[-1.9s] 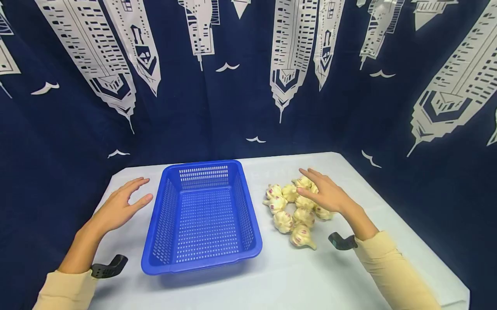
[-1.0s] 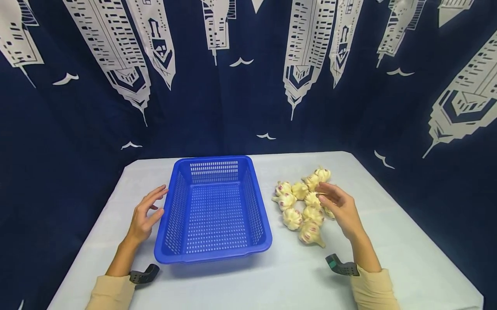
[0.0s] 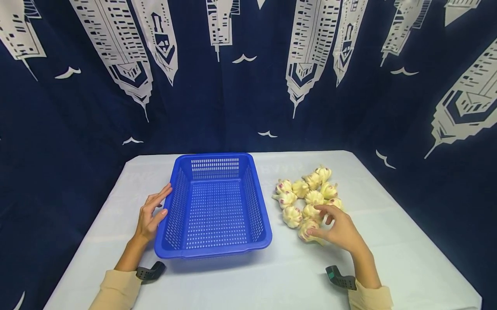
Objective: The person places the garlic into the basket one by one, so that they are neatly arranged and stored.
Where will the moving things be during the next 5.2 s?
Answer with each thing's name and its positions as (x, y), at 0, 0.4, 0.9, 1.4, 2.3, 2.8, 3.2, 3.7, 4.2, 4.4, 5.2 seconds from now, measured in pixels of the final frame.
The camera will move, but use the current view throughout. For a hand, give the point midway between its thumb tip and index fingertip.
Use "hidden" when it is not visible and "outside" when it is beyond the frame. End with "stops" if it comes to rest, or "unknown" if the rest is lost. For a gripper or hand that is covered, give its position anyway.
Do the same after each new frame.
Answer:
white garlic bulb: (308, 230) (308, 230) (310, 230) (310, 230) (312, 219) (304, 206) (294, 195) (283, 189) (269, 184) (264, 183) (250, 175)
right hand: (316, 218) (314, 229) (315, 228) (314, 229) (311, 218) (305, 205) (297, 197) (284, 191) (272, 184) (268, 184) (253, 176)

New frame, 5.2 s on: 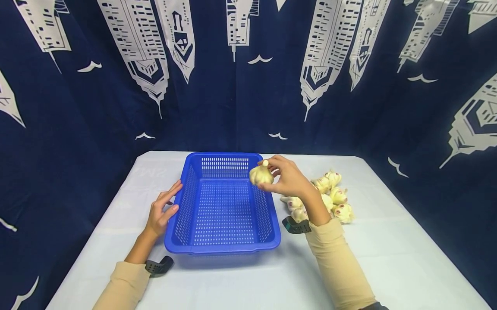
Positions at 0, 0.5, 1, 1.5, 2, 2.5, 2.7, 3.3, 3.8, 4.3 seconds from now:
white garlic bulb: (261, 176) (245, 168) (231, 166) (218, 163) (211, 161) (206, 166) (207, 169) (207, 173) (205, 176) (204, 176)
right hand: (264, 177) (251, 171) (237, 168) (224, 165) (216, 160) (213, 169) (214, 173) (214, 176) (212, 180) (210, 179)

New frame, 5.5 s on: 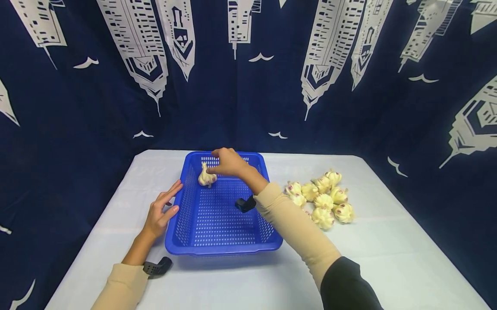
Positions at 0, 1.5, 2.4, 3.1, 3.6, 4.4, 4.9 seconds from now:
right hand: (215, 163) (261, 181) (293, 193) (310, 203) (316, 210) (306, 223) (307, 223)

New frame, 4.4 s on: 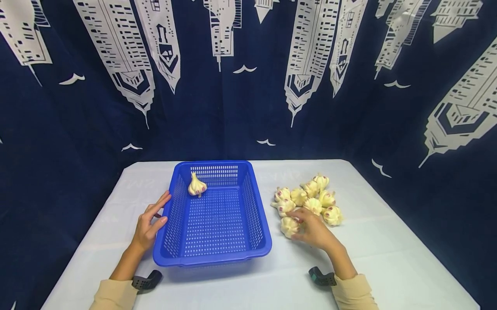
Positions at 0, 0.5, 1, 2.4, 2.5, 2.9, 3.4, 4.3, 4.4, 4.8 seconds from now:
white garlic bulb: (290, 226) (289, 226) (289, 226) (288, 215) (289, 214) (287, 209) (283, 204) (263, 197) (261, 197) (250, 194)
right hand: (294, 226) (295, 227) (294, 226) (288, 216) (289, 215) (289, 211) (284, 206) (266, 201) (264, 200) (254, 197)

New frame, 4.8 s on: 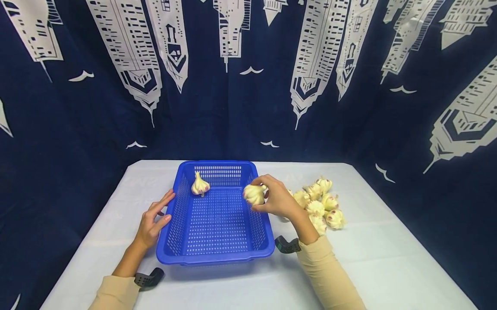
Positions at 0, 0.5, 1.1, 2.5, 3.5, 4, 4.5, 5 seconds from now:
white garlic bulb: (254, 195) (252, 194) (243, 186) (228, 174) (219, 175) (218, 182) stops
right hand: (258, 198) (256, 197) (246, 190) (232, 176) (222, 181) (223, 187) stops

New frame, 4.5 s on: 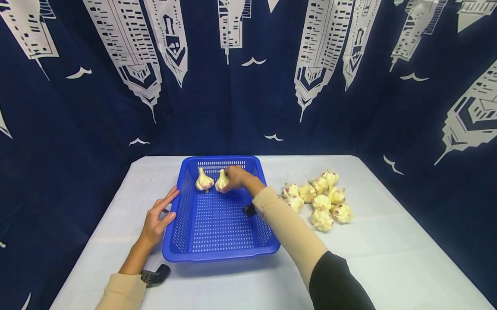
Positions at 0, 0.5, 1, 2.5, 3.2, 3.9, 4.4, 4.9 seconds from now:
right hand: (229, 186) (229, 184) (230, 184) (230, 171) (229, 173) (249, 177) (265, 177) (281, 184)

